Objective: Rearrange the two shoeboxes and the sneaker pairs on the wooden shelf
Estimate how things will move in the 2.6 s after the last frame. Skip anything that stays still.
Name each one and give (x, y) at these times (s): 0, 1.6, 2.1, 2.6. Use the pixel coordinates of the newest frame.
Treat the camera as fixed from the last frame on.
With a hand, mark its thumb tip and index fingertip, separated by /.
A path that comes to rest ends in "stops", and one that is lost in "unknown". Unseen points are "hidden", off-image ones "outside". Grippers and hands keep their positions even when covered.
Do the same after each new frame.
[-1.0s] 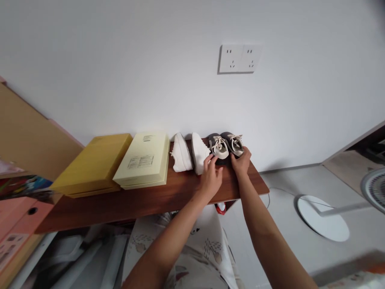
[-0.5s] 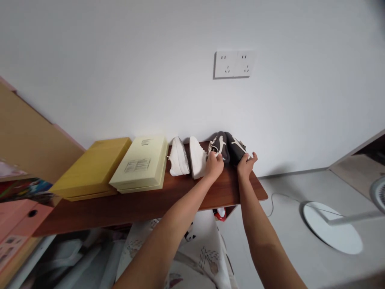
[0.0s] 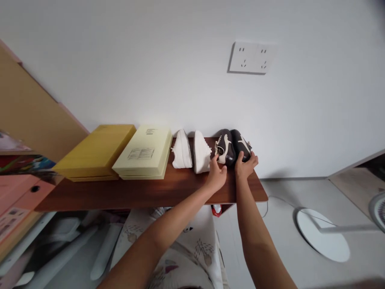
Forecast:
black sneaker with cream laces: (225, 147) (216, 150) stops
black sneaker with cream laces: (242, 146) (231, 151) stops
left hand: (225, 168)/(218, 156) (133, 184)/(126, 173) (37, 174)/(38, 172) (37, 161)/(49, 164)
right hand: (243, 154)/(252, 153) (153, 181)/(167, 169) unknown

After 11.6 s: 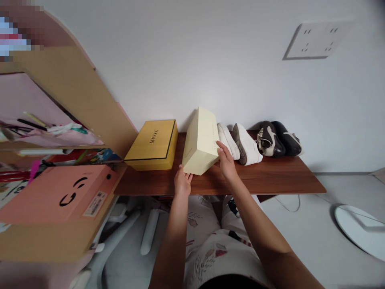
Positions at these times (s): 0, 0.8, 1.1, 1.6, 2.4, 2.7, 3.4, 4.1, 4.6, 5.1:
cream shoebox: (201, 141) (194, 146) (195, 146) (195, 144) stops
right hand: (220, 150)/(218, 142) (215, 160)/(210, 157) (214, 160)/(209, 158) (213, 157)/(207, 156) (266, 159)/(267, 155) (251, 158)/(254, 152) (245, 159)/(250, 149) (241, 158)/(242, 151) (249, 150)/(250, 144) (292, 147)/(294, 147)

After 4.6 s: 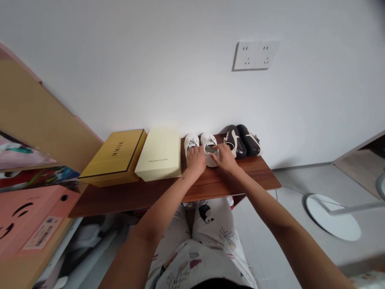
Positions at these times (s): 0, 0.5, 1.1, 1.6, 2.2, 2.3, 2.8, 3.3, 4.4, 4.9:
left hand: (205, 158)/(203, 150) (240, 157)/(233, 148) (242, 158)/(240, 152) (240, 158)/(240, 153) (242, 173)/(245, 162) (239, 178)/(243, 167) (157, 195)/(157, 198) (100, 169)/(96, 173) (127, 184)/(127, 185) (159, 176)/(150, 164)
right hand: (213, 155)/(214, 149) (251, 149)/(255, 148) (250, 155)/(253, 148) (248, 158)/(248, 150) (246, 158)/(249, 148) (244, 160)/(247, 151) (188, 198)/(189, 198) (158, 165)/(166, 168) (157, 181)/(154, 180) (200, 168)/(203, 158)

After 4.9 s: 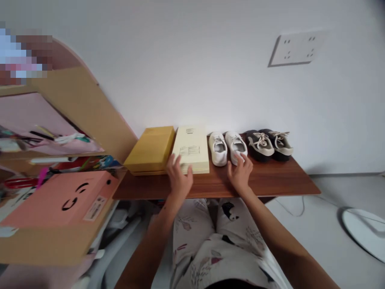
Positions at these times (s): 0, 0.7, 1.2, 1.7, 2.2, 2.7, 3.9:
white sneaker: (218, 149) (221, 143) (226, 144) (221, 143) stops
white sneaker: (236, 147) (244, 144) stops
black sneaker with cream laces: (258, 144) (258, 144) (258, 144) (258, 144) (259, 142) (265, 141) (265, 143)
black sneaker with cream laces: (277, 144) (277, 144) (277, 144) (277, 144) (278, 141) (289, 138) (282, 141)
left hand: (192, 168)/(185, 157) (220, 153)/(216, 153) (232, 159)/(220, 150) (229, 159)/(214, 152) (277, 160)/(274, 147) (273, 155)/(268, 153) (271, 181)/(269, 164)
right hand: (229, 165)/(233, 155) (251, 151)/(256, 153) (248, 158)/(260, 154) (241, 161)/(250, 153) (279, 151)/(296, 146) (300, 151)/(304, 150) (304, 151)/(305, 149)

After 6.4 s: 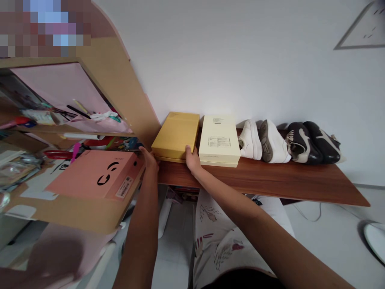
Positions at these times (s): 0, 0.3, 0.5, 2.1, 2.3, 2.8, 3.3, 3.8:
left hand: (139, 146)/(157, 144) (129, 146)/(149, 144) (123, 142)/(142, 141) (146, 150)/(145, 150) (146, 148)/(145, 149) (149, 144)/(147, 146) (148, 141)/(149, 145) (193, 161)/(194, 157)
right hand: (188, 145)/(194, 147) (189, 147)/(191, 145) (184, 147)/(187, 144) (178, 146)/(187, 146) (180, 146)/(188, 148) (186, 151)/(189, 152) (186, 149)/(186, 149) (246, 159)/(244, 155)

